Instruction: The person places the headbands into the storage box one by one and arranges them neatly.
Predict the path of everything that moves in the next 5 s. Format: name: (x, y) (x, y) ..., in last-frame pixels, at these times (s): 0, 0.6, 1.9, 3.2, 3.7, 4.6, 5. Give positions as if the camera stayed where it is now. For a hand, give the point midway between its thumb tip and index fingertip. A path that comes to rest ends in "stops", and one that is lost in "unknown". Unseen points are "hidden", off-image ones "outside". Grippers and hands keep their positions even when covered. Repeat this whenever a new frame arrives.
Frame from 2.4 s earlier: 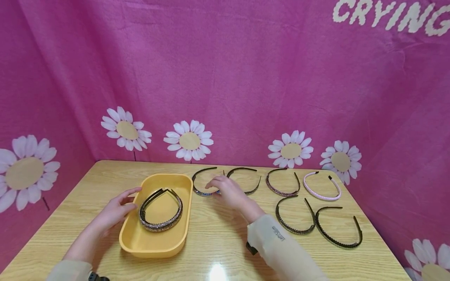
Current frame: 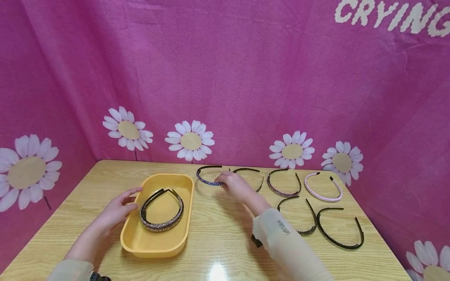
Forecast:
blue glitter headband: (208, 183) (208, 176) (174, 183) (155, 217) (156, 220) (157, 224) (156, 224)
right hand: (221, 182) (221, 176) (194, 181) (180, 205) stops

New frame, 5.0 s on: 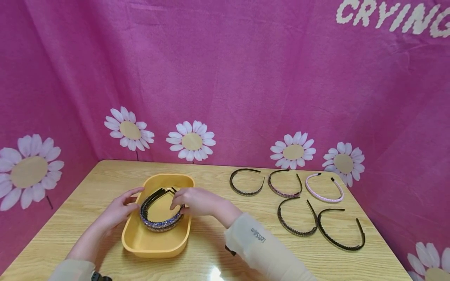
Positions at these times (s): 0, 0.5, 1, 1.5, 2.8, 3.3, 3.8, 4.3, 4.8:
dark gray toothed headband: (294, 232) (294, 232) (294, 232) (294, 232) (294, 232) (289, 229) (290, 226) (290, 219) (290, 212)
right hand: (182, 208) (192, 202) (219, 196) (252, 193) (289, 221) (290, 225) (289, 222) (293, 217) (295, 210)

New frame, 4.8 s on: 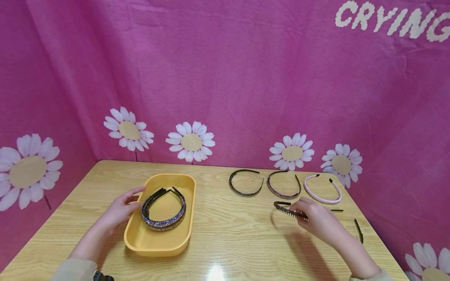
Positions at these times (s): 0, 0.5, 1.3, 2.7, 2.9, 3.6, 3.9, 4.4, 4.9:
dark gray toothed headband: (289, 212) (284, 199) (261, 180) (204, 181) (199, 184) (179, 194) (168, 203) (162, 212) (158, 215)
right hand: (294, 210) (288, 198) (268, 180) (222, 181) (216, 184) (194, 192) (184, 200) (177, 209) (171, 211)

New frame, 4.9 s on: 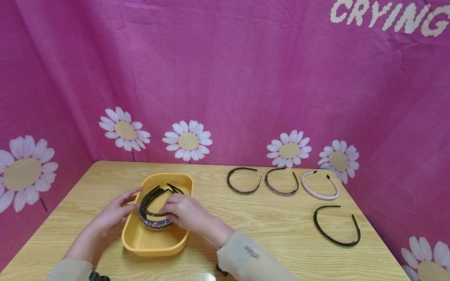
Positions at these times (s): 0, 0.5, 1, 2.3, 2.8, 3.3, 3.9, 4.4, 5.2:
right hand: (169, 211) (166, 215) (165, 217) (197, 189) (228, 180) (242, 184) (244, 189) (244, 190) (241, 186)

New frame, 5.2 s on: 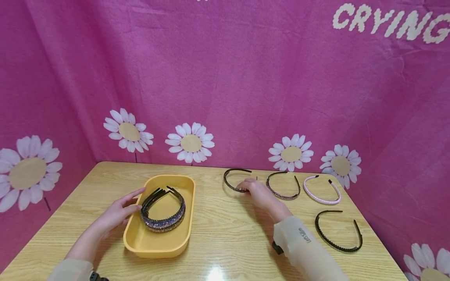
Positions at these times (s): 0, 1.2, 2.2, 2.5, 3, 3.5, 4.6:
dark bronze glitter headband: (236, 189) (223, 178) (191, 178) (181, 187) (166, 202) (160, 210) (157, 217)
right hand: (242, 188) (232, 178) (208, 180) (199, 186) (188, 196) (185, 203) (184, 206)

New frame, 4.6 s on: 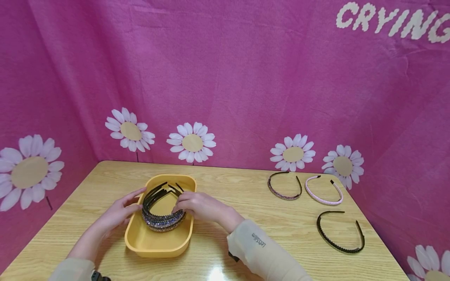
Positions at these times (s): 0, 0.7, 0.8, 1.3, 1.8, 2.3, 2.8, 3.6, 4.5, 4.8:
right hand: (186, 206) (182, 206) (183, 206) (183, 206) (186, 205) (195, 202) (215, 195) (275, 193) (326, 214) (324, 221)

